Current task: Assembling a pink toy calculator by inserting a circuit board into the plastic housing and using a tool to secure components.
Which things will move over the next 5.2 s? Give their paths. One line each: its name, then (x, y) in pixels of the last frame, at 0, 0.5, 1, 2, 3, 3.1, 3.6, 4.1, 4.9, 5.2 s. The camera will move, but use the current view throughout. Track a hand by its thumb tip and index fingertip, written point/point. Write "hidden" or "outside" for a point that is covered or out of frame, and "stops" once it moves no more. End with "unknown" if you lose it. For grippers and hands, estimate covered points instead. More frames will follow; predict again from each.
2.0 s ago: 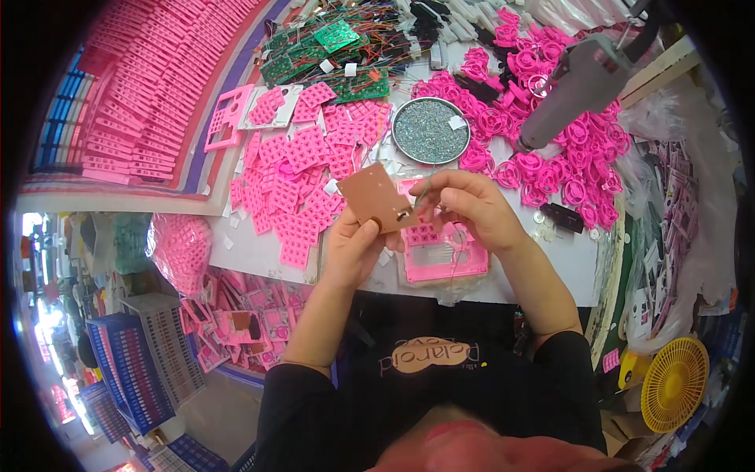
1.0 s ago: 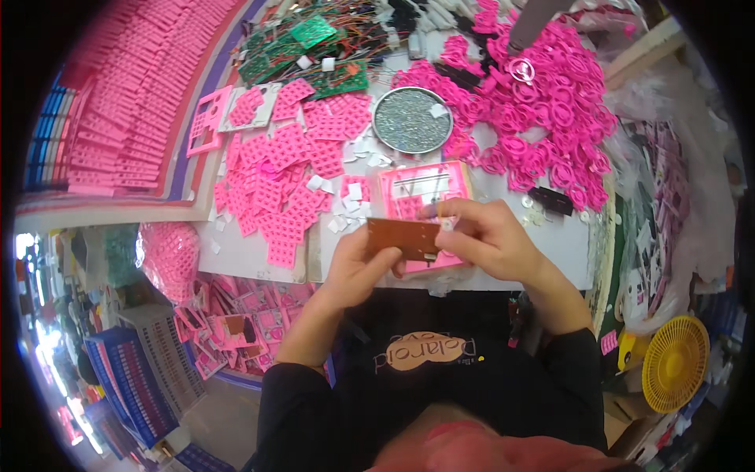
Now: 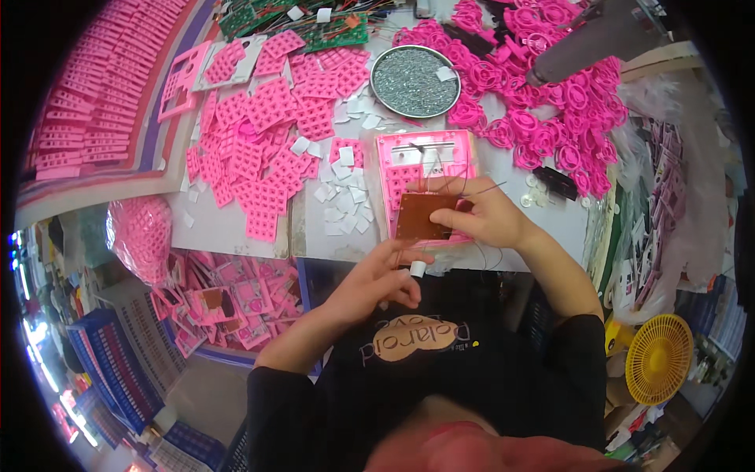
brown circuit board with wires: (426, 216) (418, 190) (415, 187) (414, 180) (414, 187) stops
gray electric screwdriver: (596, 41) (596, 41) (596, 41) (596, 41) (596, 41) (596, 41) (596, 41) (596, 41) (596, 41) (563, 48)
small white tape backing paper: (418, 269) (414, 241) stops
left hand: (408, 271)/(418, 240) (398, 304)/(403, 256) (365, 268)/(366, 238) (374, 205)/(377, 197) (397, 238)/(408, 207) (392, 233)/(400, 198) (380, 226)/(380, 193) (396, 242)/(403, 212) (405, 67)/(394, 66) (411, 102)/(406, 101)
right hand: (438, 214)/(413, 188) (429, 192)/(408, 170) (425, 185)/(414, 160) (423, 180)/(420, 154) (428, 231)/(418, 193) (428, 227)/(419, 191) (432, 218)/(409, 184) (431, 234)/(421, 198) (490, 167)/(495, 133) (510, 69)/(493, 43)

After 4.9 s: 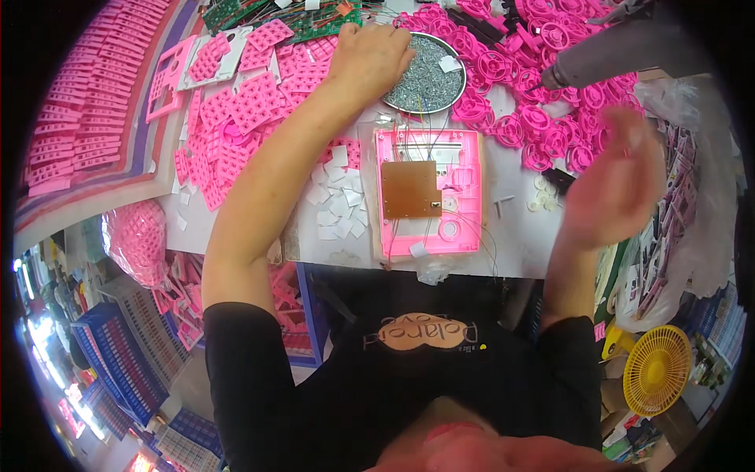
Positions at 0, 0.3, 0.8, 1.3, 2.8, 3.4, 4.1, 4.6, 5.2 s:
gray electric screwdriver: (619, 53) (594, 50) (597, 229) (562, 174) (558, 198) (510, 244) (606, 206) (589, 236) (572, 216)
left hand: (411, 55)/(398, 53) (415, 95)/(410, 94) (428, 214)/(423, 209) (406, 205)/(409, 198) (409, 68)/(404, 63) (404, 64)/(409, 64) (414, 173)/(406, 165) (406, 227)/(407, 218) (410, 236)/(399, 219)
right hand: (502, 179)/(510, 142) (535, 70)/(514, 35) (498, 253)/(497, 195) (466, 180)/(473, 149) (458, 213)/(455, 176) (404, 238)/(416, 228) (516, 225)/(506, 178) (473, 283)/(468, 218) (442, 247)/(444, 202)

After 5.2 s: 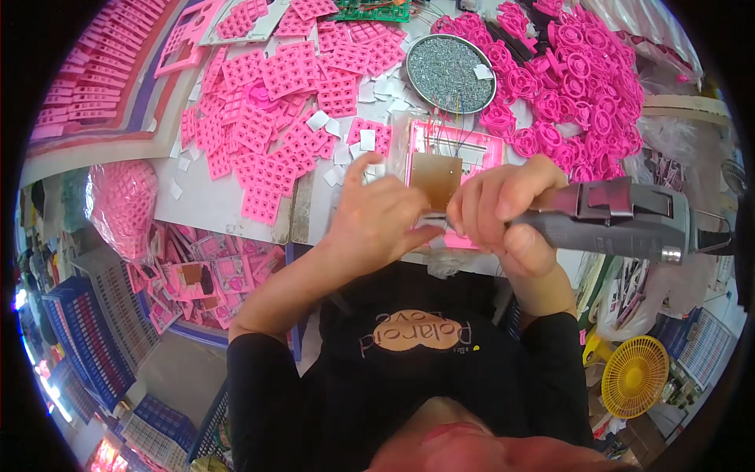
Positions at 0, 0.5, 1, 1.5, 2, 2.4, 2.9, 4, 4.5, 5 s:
gray electric screwdriver: (596, 219) (551, 155) (576, 181) (546, 157) (524, 114) (617, 69) stops
small white tape backing paper: (436, 242) (436, 242) (436, 242) (436, 242) (439, 228) (441, 216) stops
left hand: (428, 229)/(421, 210) (421, 228)/(419, 204) (417, 196)/(411, 184) (426, 237)/(424, 201) (435, 259)/(435, 234) (426, 220)/(422, 218) (414, 220)/(413, 216) stops
right hand: (512, 232)/(507, 193) (448, 158)/(455, 143) (476, 187)/(480, 160) (436, 153)/(449, 139) (419, 147)/(431, 118) (455, 212)/(457, 171) (440, 219)/(436, 204) stops

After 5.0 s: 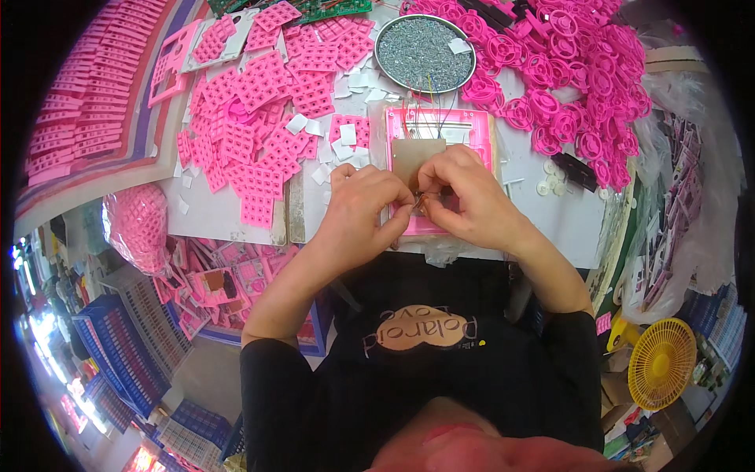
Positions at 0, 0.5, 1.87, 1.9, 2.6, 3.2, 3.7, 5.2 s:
small white tape backing paper: (419, 202) (424, 204) (404, 197) (396, 175) hidden hidden hidden hidden
left hand: (401, 210)/(402, 204) (415, 205)/(414, 201) (393, 186)/(399, 168) (387, 177)/(391, 157) (378, 191)/(385, 171) (414, 212)/(418, 197) (409, 206)/(410, 192) (443, 237)/(445, 231)
right hand: (430, 202)/(428, 189) (432, 211)/(430, 204) (440, 233)/(424, 216) (441, 234)/(423, 217) (430, 237)/(412, 214) (448, 207)/(445, 185) (466, 207)/(472, 194) (479, 238)/(478, 226)

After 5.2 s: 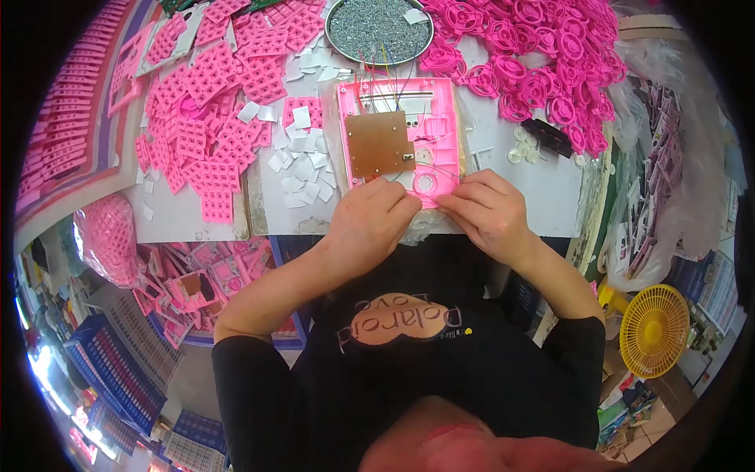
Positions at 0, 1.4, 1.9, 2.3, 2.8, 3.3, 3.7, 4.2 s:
left hand: (411, 214)/(413, 208) (405, 224)/(440, 201) (404, 223)/(434, 206) (402, 225)/(443, 201) (409, 222)/(443, 198) (350, 84)/(343, 66) (366, 97)/(360, 79) (382, 99)/(386, 86)
right hand: (450, 213)/(447, 199) (463, 213)/(456, 195) (448, 203)/(455, 196) (455, 205)/(455, 200) (454, 177)/(459, 176) (381, 104)/(402, 98) (386, 97)/(403, 92) (399, 150)/(390, 131)

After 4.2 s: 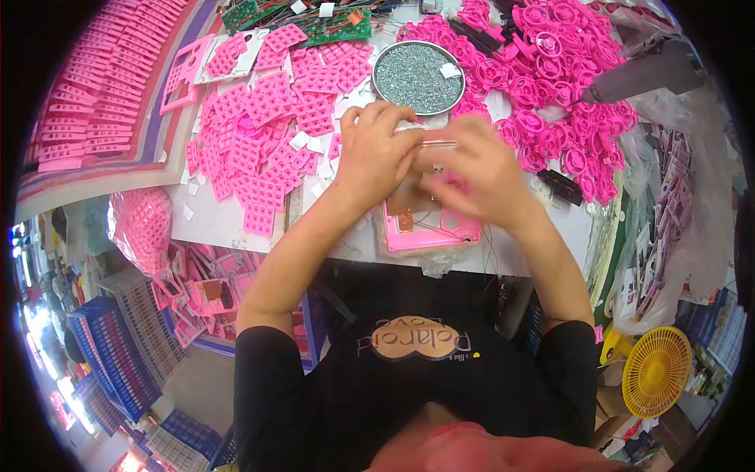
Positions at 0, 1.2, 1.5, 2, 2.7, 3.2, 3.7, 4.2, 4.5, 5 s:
left hand: (417, 145)/(421, 133) (411, 160)/(411, 156) (427, 164)/(425, 159) (433, 161)/(430, 156) (429, 159)/(425, 152) (427, 156)/(424, 151) (427, 130)/(424, 119) (413, 135)/(405, 128) (411, 144)/(410, 137) (405, 149)/(406, 144)
right hand: (428, 192)/(422, 174) (441, 157)/(443, 152) (450, 189)/(455, 182) (456, 182)/(458, 174) (451, 183)/(453, 180) (447, 184)/(441, 170) (449, 188)/(443, 169) (443, 160)/(439, 139) (428, 143)/(425, 128) (445, 184)/(435, 164)

